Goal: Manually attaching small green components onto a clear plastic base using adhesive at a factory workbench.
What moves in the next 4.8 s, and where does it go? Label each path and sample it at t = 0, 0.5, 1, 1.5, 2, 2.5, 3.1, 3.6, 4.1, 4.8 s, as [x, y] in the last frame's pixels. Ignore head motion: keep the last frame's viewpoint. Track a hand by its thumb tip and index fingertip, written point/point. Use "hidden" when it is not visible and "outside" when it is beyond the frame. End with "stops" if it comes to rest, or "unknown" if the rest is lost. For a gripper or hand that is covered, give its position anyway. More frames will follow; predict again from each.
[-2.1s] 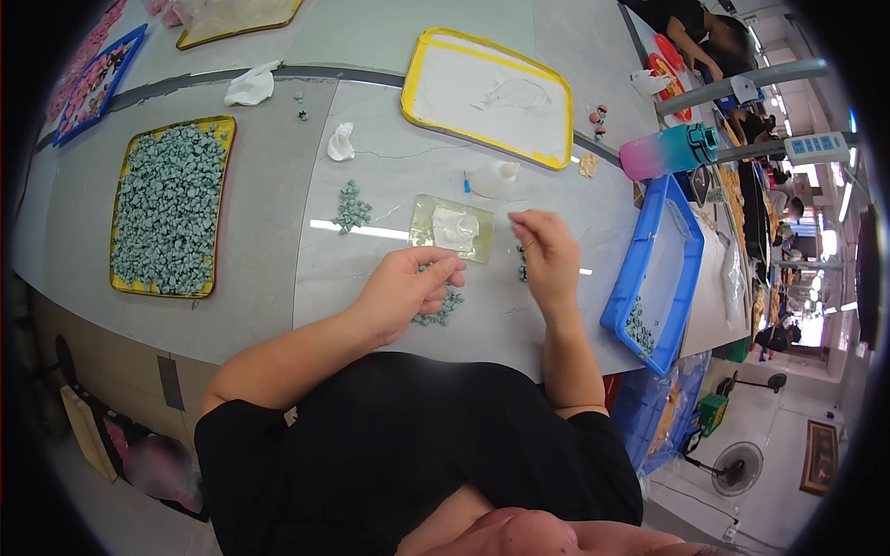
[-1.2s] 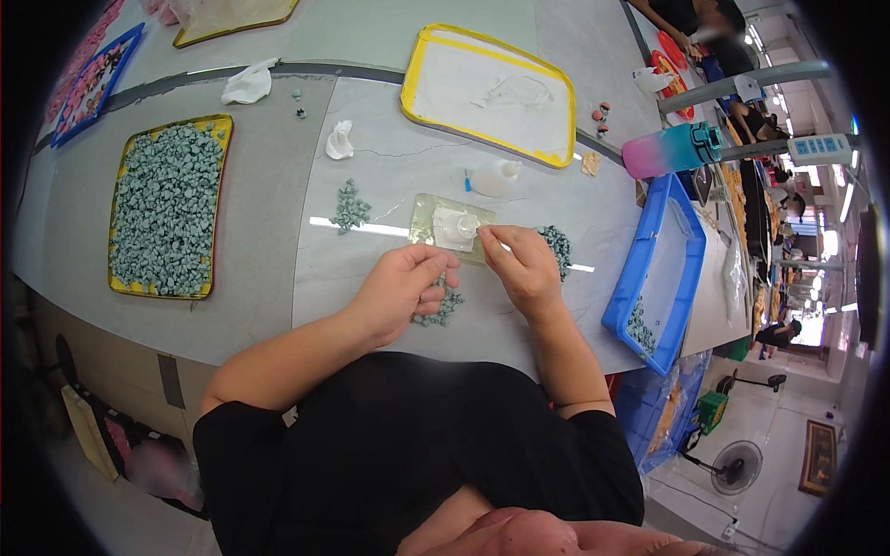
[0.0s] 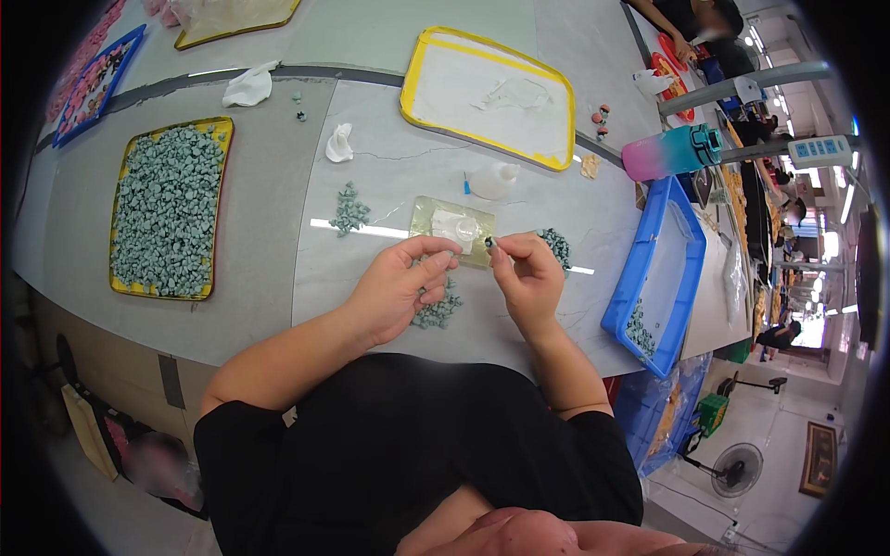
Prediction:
small dark green component: [489, 242] [492, 254] [518, 266] [506, 270] [498, 276] hidden hidden hidden hidden hidden
small dark green component: hidden hidden hidden hidden hidden hidden [497, 270] [496, 256] [502, 232] [515, 239]
left hand: [445, 255]/[458, 251] [460, 258]/[474, 250] [489, 249]/[488, 271] [489, 255]/[484, 282] [490, 263]/[484, 286] [477, 257]/[473, 278] [484, 264]/[495, 275] [474, 264]/[482, 268] [465, 251]/[474, 256] [468, 246]/[475, 248]
right hand: [494, 251]/[497, 242] [498, 263]/[504, 253] [521, 275]/[530, 266] [510, 289]/[518, 271] [496, 288]/[510, 281] [552, 253]/[548, 242] [503, 282]/[512, 266] [504, 279]/[505, 260] [517, 258]/[512, 233] [525, 244]/[522, 247]

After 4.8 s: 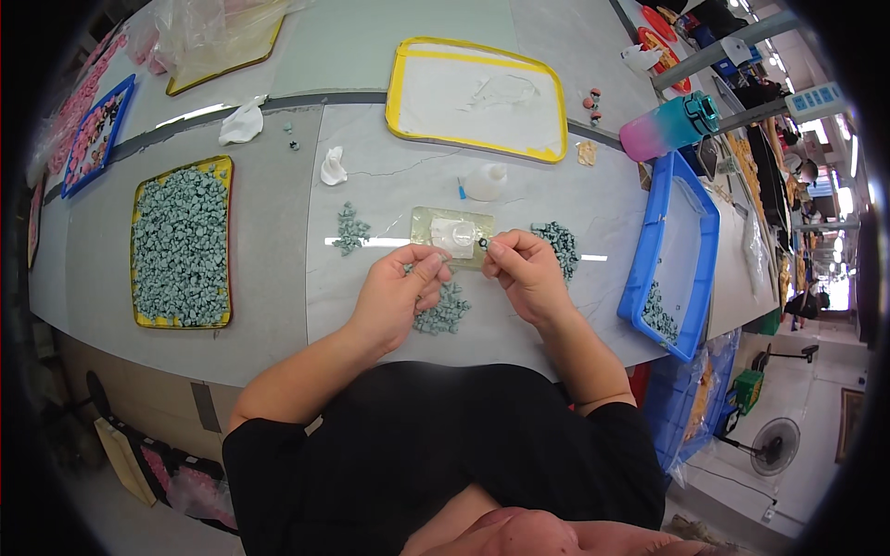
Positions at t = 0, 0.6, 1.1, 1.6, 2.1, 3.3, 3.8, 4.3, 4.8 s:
small dark green component: [483, 243] [460, 268] [455, 277] [451, 290] [450, 290] [468, 279] [477, 282] hidden hidden
tiny pale green piece: [445, 257] [449, 264] [449, 274] [448, 289] [447, 289] [463, 279] [473, 281] hidden hidden
left hand: [436, 256]/[445, 257] [441, 260]/[443, 286] [439, 266]/[440, 292] [439, 279]/[437, 302] [437, 279]/[438, 304] [461, 287]/[466, 304] [469, 288]/[469, 304] [474, 286]/[471, 304] [442, 259]/[462, 261]
right hand: [494, 247]/[492, 250] [468, 284]/[469, 269] [459, 295]/[462, 281] [455, 304]/[459, 295] [456, 300]/[457, 298] [478, 290]/[477, 276] [486, 291]/[484, 277] [510, 281]/[501, 268] [552, 245]/[548, 237]

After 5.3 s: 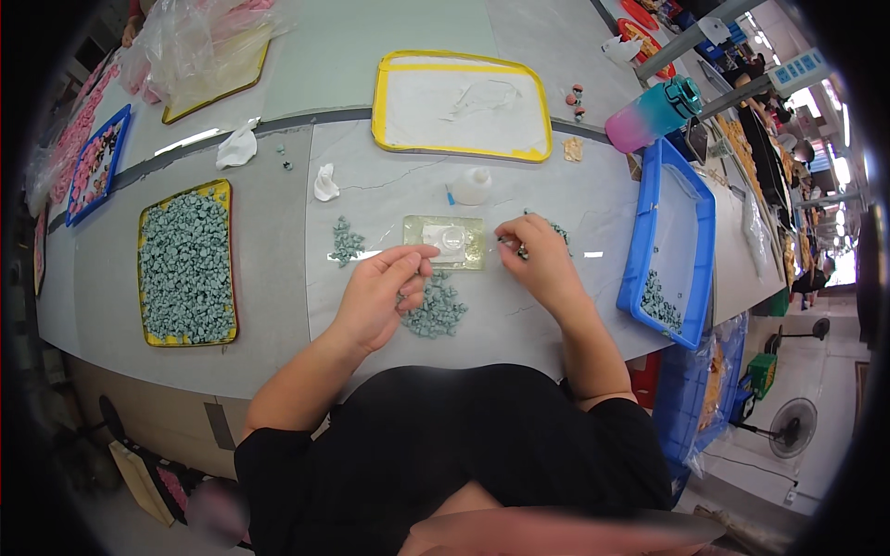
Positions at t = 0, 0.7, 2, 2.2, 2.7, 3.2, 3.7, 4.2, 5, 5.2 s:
small dark green component: [502, 239] [449, 275] [455, 231] [451, 233] [461, 239] [443, 266] [430, 271] [433, 279] hidden hidden
left hand: [415, 254]/[434, 254] [440, 276]/[449, 284] [424, 269]/[435, 267] [421, 267]/[434, 263] [419, 263]/[425, 268] [418, 257]/[416, 289] [418, 260]/[420, 292] [423, 269]/[427, 299] [444, 283]/[429, 305] [426, 273]/[425, 283]
right hand: [508, 246]/[504, 233] [457, 286]/[452, 269] [482, 256]/[464, 232] [477, 257]/[460, 234] [473, 246]/[464, 244] [450, 278]/[450, 262] [445, 291]/[439, 279] [440, 292]/[440, 285] [522, 211]/[519, 197] [523, 214]/[520, 201]

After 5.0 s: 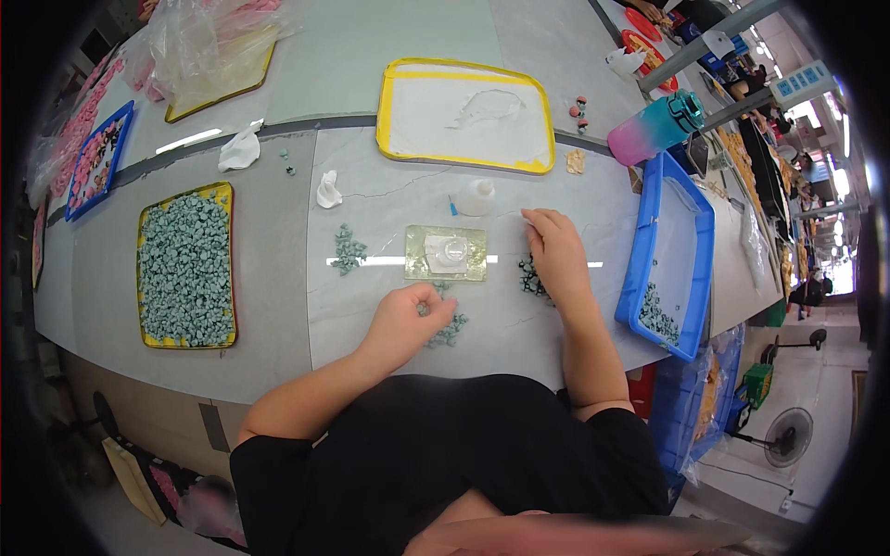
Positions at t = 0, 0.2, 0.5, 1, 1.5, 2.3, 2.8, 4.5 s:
small dark green component: [525, 221] [524, 221] [495, 242] [446, 287] [449, 295] [447, 252] [456, 257] [439, 290]
left hand: [452, 298]/[436, 319] [434, 288]/[433, 298] [429, 280]/[444, 287] [442, 291]/[451, 293] [447, 302]/[446, 301] [422, 286]/[436, 284] [416, 275]/[422, 285] [431, 290]/[437, 306]
right hand: [529, 228]/[527, 214] [530, 230]/[527, 217] [507, 252]/[499, 234] [460, 293]/[452, 282] [464, 307]/[458, 293] [473, 273]/[460, 251] [468, 266]/[467, 261] [449, 298]/[445, 281]

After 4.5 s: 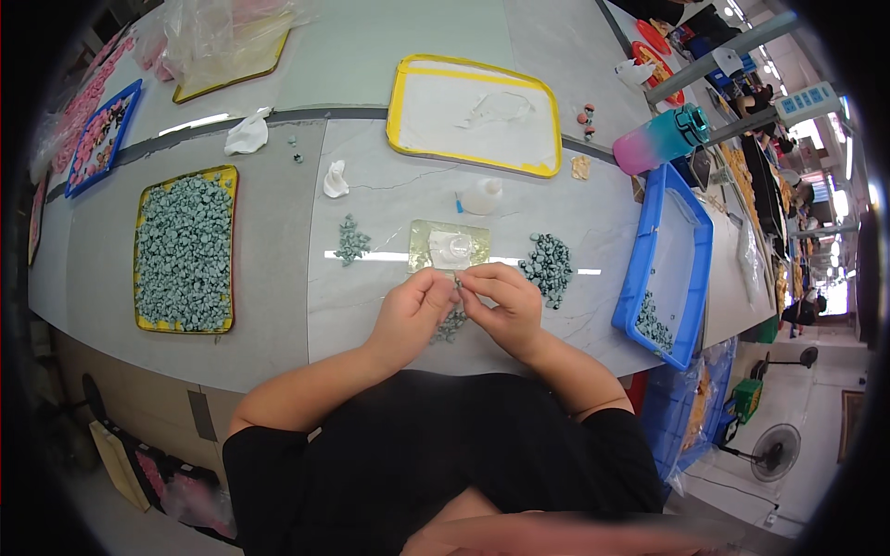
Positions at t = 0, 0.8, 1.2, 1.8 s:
small dark green component: hidden hidden [520, 257] [459, 288]
left hand: [447, 282]/[451, 299] [447, 291]/[444, 300] [441, 281]/[449, 279] [452, 284]/[459, 288]
right hand: [463, 291]/[462, 275] [524, 256]/[516, 243] [516, 267]/[516, 253] [465, 299]/[467, 288]

